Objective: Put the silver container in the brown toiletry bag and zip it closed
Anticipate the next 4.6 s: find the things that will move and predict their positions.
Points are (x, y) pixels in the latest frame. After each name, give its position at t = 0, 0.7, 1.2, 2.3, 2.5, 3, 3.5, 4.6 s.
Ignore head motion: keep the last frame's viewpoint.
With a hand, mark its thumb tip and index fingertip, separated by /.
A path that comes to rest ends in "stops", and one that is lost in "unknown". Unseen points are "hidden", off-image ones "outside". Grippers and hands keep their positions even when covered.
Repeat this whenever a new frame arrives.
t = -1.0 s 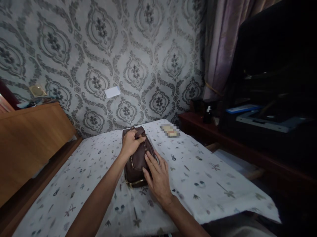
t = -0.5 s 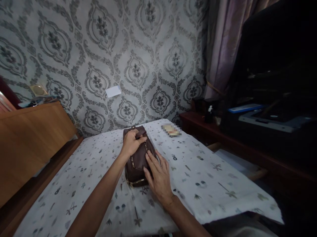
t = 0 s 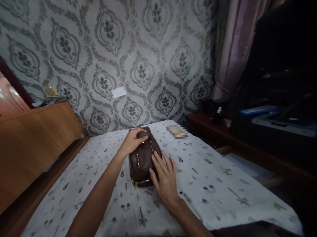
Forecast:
left hand: (147, 136)/(147, 135) (134, 137)/(134, 140) (134, 137)/(134, 140) (135, 140)/(135, 142) (135, 140)/(136, 142) (136, 141)/(137, 142) (146, 143)/(148, 136) (152, 139)/(148, 143)
right hand: (153, 167)/(151, 155) (141, 166)/(135, 158) (140, 166)/(135, 158) (141, 166)/(136, 159) (142, 166)/(136, 159) (142, 166)/(137, 159) (157, 162)/(155, 152) (154, 157)/(160, 146)

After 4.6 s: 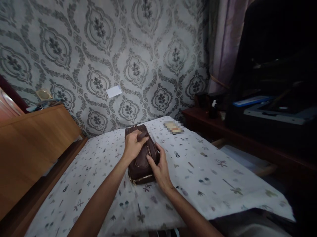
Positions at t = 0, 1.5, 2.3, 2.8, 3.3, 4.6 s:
left hand: (147, 137)/(143, 141) (149, 145)/(149, 145) (130, 142)/(132, 141) (130, 144)/(133, 143) (131, 150)/(134, 148) (148, 144)/(147, 146)
right hand: (149, 155)/(155, 143) (149, 154)/(155, 143) (138, 167)/(132, 160) (138, 166)/(132, 159) (139, 166)/(133, 159) (150, 158)/(156, 147)

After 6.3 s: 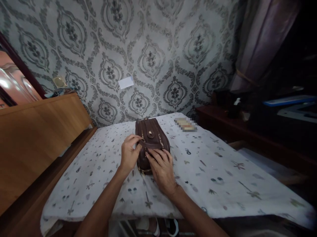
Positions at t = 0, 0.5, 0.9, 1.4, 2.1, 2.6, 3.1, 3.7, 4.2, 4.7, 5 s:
left hand: (142, 141)/(145, 142) (142, 144)/(145, 142) (141, 146)/(145, 144) (141, 148)/(146, 147) (141, 152)/(146, 152) (159, 150)/(165, 143) (161, 143)/(160, 146) (161, 143)/(160, 145) (163, 147)/(163, 150) (162, 146)/(163, 147) (163, 149)/(163, 152)
right hand: (151, 159)/(144, 154) (151, 159)/(143, 152) (151, 159)/(143, 150) (152, 159)/(143, 151) (152, 160)/(143, 152) (167, 158)/(165, 154) (163, 154)/(169, 146) stops

